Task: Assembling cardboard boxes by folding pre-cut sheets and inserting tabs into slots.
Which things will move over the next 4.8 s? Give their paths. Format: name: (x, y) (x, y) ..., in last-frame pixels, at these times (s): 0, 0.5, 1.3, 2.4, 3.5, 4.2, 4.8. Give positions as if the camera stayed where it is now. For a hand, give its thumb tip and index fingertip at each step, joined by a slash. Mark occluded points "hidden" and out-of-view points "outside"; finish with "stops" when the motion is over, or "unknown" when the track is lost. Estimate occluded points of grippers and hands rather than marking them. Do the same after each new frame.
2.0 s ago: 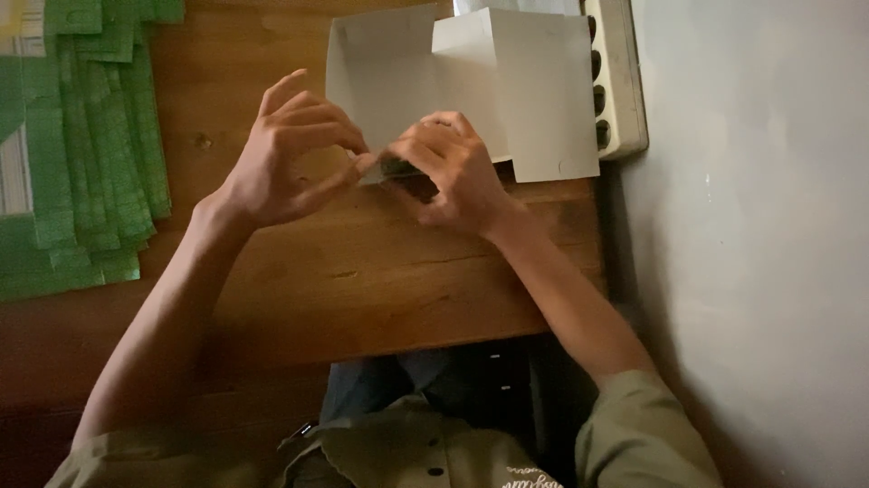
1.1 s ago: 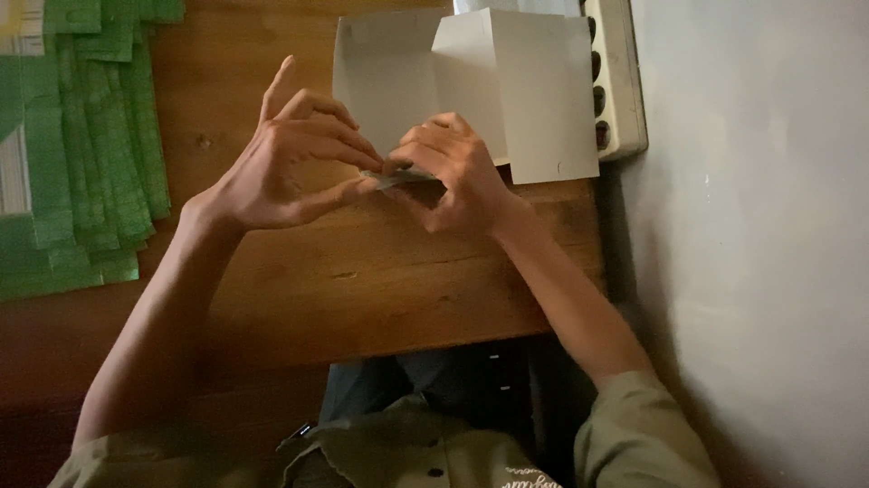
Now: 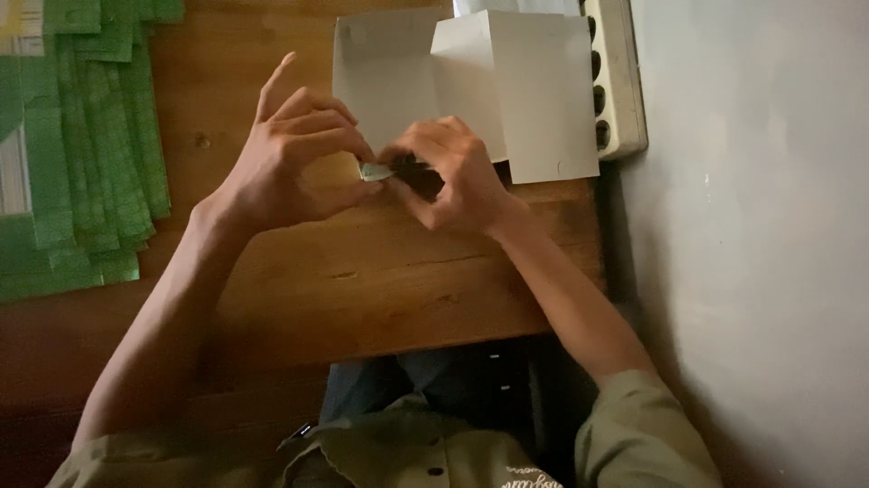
green and white cardboard box sheet: (464, 98) (463, 102) (463, 102) (463, 98) (427, 86) (415, 86) (412, 98)
left hand: (385, 185)/(369, 164) (386, 203)/(383, 187) (389, 195)/(387, 186) (382, 168)/(374, 165) (343, 131)/(327, 128) (355, 129)/(349, 129) (351, 124)/(341, 125)
right hand: (390, 180)/(384, 163) (384, 176)/(388, 182) (385, 172)/(389, 181) (402, 138)/(403, 150) (386, 167)/(398, 123) (400, 153)/(400, 148) (386, 163)/(392, 159)

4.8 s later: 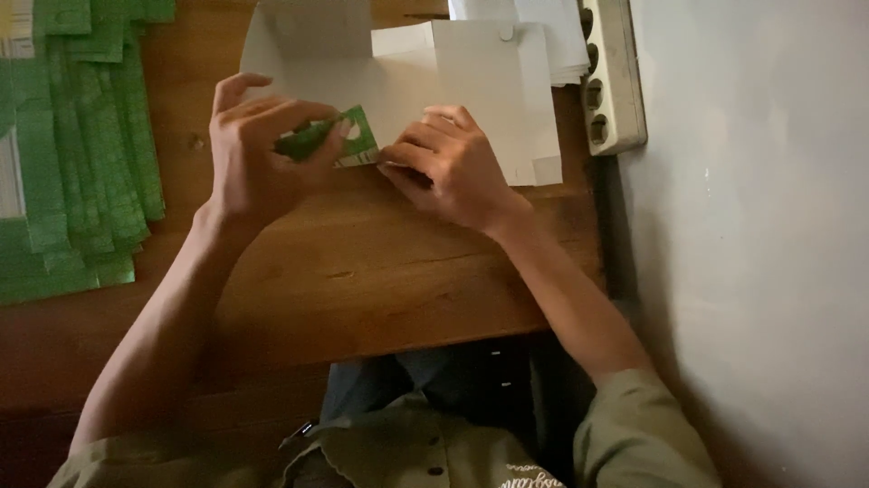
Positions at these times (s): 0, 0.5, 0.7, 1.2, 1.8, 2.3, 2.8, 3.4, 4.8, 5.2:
left hand: (343, 122)/(334, 123) (326, 105)/(318, 113) (324, 104)/(314, 112) (345, 122)/(332, 126) (365, 149)/(358, 150) (365, 141)/(355, 145) (364, 146)/(357, 149) (379, 165)/(371, 168) (383, 164)/(375, 173) (378, 159)/(374, 178)
right hand: (380, 162)/(386, 157) (412, 143)/(407, 139) (406, 140)/(401, 134) (400, 147)/(397, 141) (372, 170)/(385, 148) (380, 172)/(384, 154) (399, 170)/(387, 140) (397, 146)/(377, 120) (409, 154)/(420, 144) (416, 184)/(396, 177)

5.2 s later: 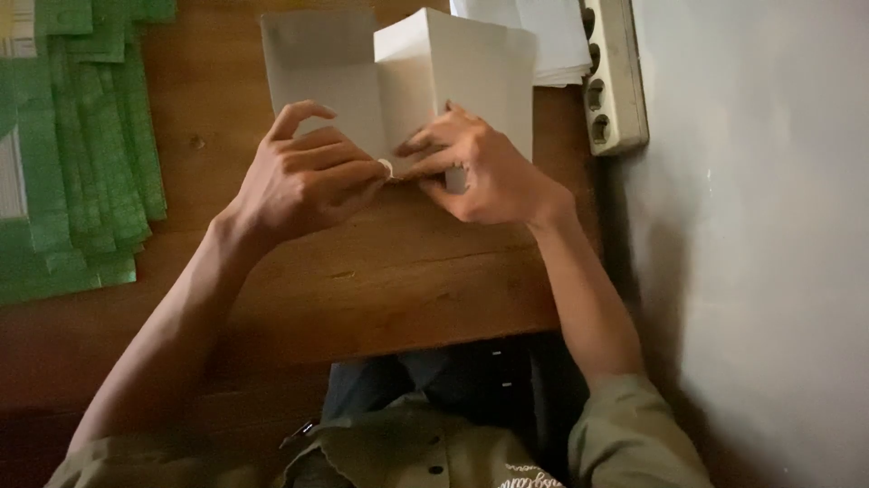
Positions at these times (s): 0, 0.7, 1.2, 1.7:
right hand: (418, 185)/(398, 178) (413, 163)/(397, 148) (411, 158)/(398, 149) (407, 156)/(394, 146)

